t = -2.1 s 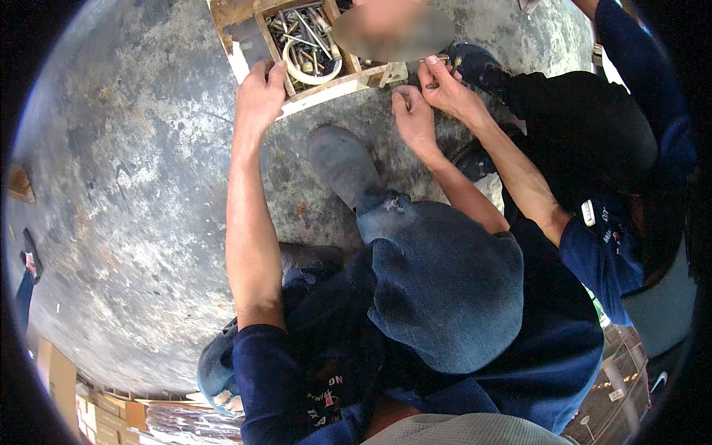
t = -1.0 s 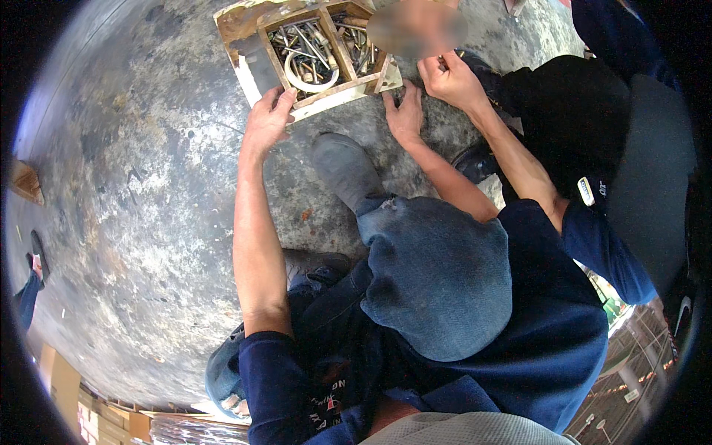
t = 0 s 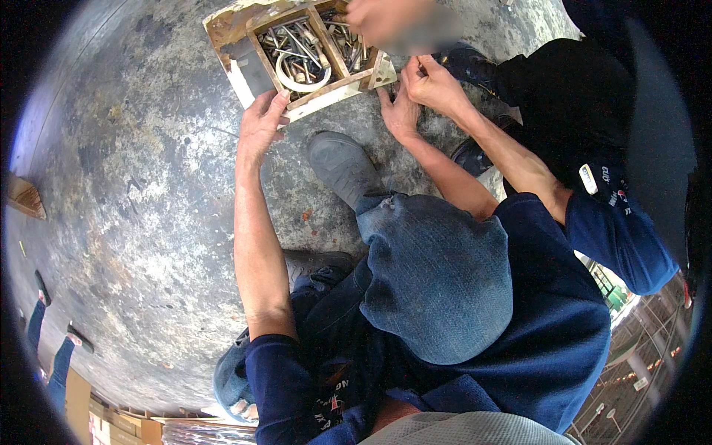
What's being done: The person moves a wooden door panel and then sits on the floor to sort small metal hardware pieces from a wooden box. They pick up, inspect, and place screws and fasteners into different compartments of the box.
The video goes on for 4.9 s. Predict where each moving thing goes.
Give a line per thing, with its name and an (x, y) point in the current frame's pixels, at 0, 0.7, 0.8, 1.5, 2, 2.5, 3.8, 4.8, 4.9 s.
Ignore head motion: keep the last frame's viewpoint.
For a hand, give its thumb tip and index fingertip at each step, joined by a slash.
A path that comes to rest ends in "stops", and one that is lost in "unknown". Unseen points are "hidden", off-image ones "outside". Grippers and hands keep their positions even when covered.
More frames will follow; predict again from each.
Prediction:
left hand: (287, 91)/(278, 95) (287, 91)/(277, 96) (287, 90)/(278, 96) (287, 92)/(278, 96) (287, 92)/(278, 96) (287, 90)/(279, 96) (287, 90)/(281, 96) (296, 95)/(288, 73) (295, 94)/(289, 74)
right hand: (378, 88)/(397, 74) (378, 88)/(403, 64) (378, 89)/(402, 66) (377, 89)/(399, 76) (377, 88)/(397, 75) (377, 89)/(397, 75) (377, 89)/(397, 74) (373, 132)/(375, 120) (363, 140)/(362, 131)

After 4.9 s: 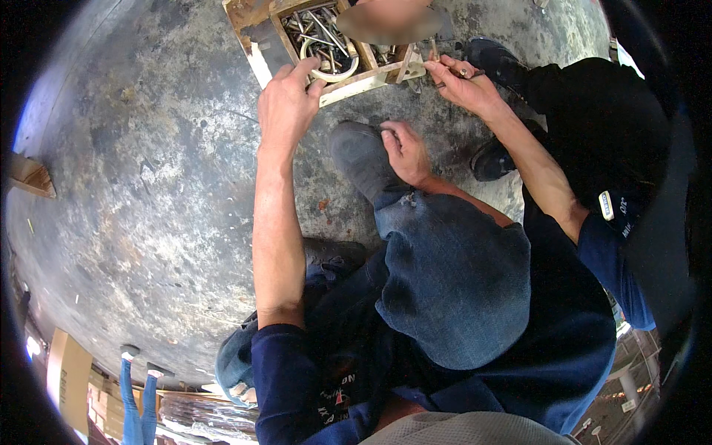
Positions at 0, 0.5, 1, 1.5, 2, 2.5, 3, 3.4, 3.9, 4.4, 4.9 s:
roll of white tape: (328, 57) (324, 40) (313, 16) (317, 25) (320, 40) (324, 33) (326, 38) (330, 42) stops
round black metal cutter bit: hidden hidden (346, 62) (427, 39) (455, 34) stops
left hand: (319, 82)/(314, 61) (316, 54)/(312, 51) (306, 26)/(299, 22) (307, 36)/(301, 31) (312, 48)/(307, 41) (303, 47)/(306, 40) (305, 49)/(306, 40) (311, 53)/(309, 45) (312, 54)/(307, 46) (317, 66)/(313, 57) (313, 66)/(310, 56)
right hand: (386, 133)/(386, 124) (368, 104)/(366, 93) (350, 62)/(356, 62) (440, 43)/(431, 47) (425, 50)/(411, 54) (384, 84)/(381, 74) (349, 153)/(346, 147) stops

